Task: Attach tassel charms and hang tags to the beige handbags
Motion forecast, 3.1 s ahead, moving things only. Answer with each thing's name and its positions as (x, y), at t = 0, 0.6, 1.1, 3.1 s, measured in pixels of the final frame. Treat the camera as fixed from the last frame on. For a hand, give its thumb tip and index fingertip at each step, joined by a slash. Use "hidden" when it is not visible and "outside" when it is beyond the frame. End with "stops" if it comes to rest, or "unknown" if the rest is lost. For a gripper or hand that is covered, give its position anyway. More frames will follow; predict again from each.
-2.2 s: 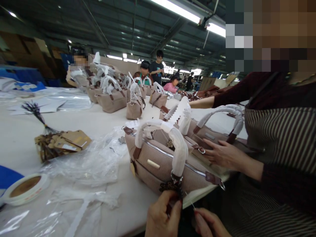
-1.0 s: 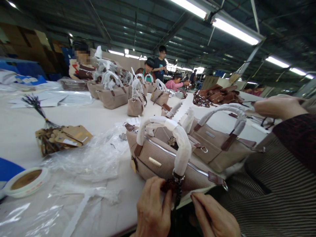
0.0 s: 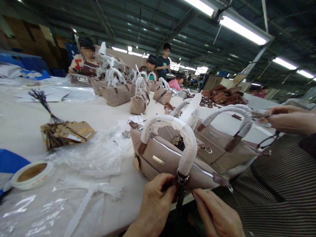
left hand: (176, 186)/(179, 184) (175, 184)/(177, 187) (173, 186)/(179, 188) (173, 176)/(176, 180)

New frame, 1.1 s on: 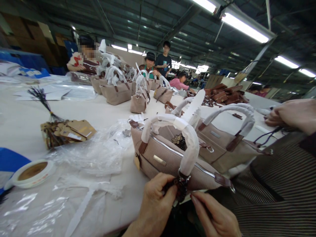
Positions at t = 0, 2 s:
left hand: (174, 185)/(180, 188) (174, 176)/(177, 179)

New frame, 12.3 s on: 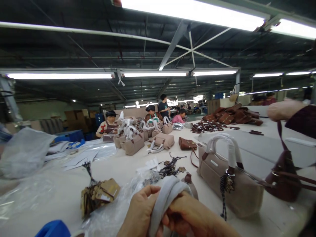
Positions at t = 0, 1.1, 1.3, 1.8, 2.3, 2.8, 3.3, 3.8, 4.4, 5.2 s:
beige handbag with wrapped handles: (178, 211) (167, 214) (167, 212) (169, 212) (172, 213) (172, 209) (169, 207) (168, 218) (172, 229) outside
white serrated paper strip: hidden (185, 207) (165, 177) (162, 184) (161, 184) (163, 193) (160, 186) (162, 182) (163, 166) (164, 174)
left hand: (164, 187)/(164, 191) (155, 181)/(154, 180) (154, 179)/(154, 179) (153, 183)/(155, 180) (156, 186)/(159, 182) (152, 189)/(156, 185) (153, 183)/(158, 186) (155, 182)/(161, 181) (167, 181)/(174, 186) (176, 196)/(179, 180)
right hand: (167, 215)/(166, 223) (176, 201)/(171, 200) (163, 180)/(171, 193) (161, 180)/(170, 188) (159, 180)/(164, 192) (154, 182)/(155, 184) (153, 169)/(157, 175) (152, 166)/(156, 172) (159, 157)/(161, 160) (162, 159)/(164, 163)

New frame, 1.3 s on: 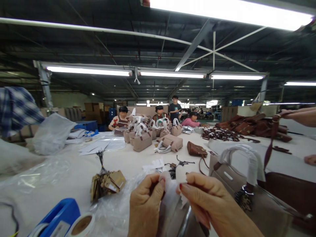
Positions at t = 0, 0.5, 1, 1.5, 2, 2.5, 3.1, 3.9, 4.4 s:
beige handbag with wrapped handles: (179, 217) (182, 219) (185, 220) (185, 216) (182, 213) (182, 224) (183, 236) outside outside
white serrated paper strip: (181, 181) (176, 187) (174, 186) (176, 196) (174, 188) (177, 185) (178, 168) (181, 178) (222, 217)
left hand: (166, 180)/(165, 180) (166, 184)/(168, 181) (169, 188)/(172, 184) (164, 189)/(169, 187) (166, 184)/(171, 188) (169, 183)/(175, 183) (181, 185)/(187, 192) (187, 202)/(192, 186) (185, 178)/(199, 220)
right hand: (180, 183)/(185, 198) (176, 183)/(185, 193) (171, 182)/(176, 195) (168, 183)/(167, 185) (168, 170)/(171, 177) (168, 167)/(171, 174) (175, 159)/(177, 161) (180, 161)/(183, 166) outside/(209, 236)

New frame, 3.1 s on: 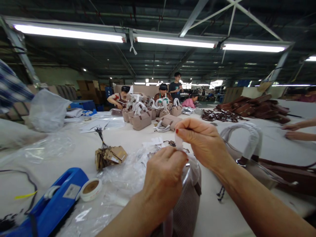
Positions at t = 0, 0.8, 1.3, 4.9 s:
beige handbag with wrapped handles: (182, 201) (180, 219) (167, 230) (178, 163)
bunch of brown hang tags: (110, 156) (110, 156) (110, 156) (117, 157)
white serrated paper strip: (179, 142) (183, 150) (223, 185) hidden
left hand: (181, 158)/(187, 164) (186, 172)/(191, 158) (186, 151)/(198, 188) (115, 131)/(117, 137)
right hand: (176, 132)/(179, 134) (183, 133)/(186, 138) (203, 207)/(201, 196) (144, 165)/(143, 164)

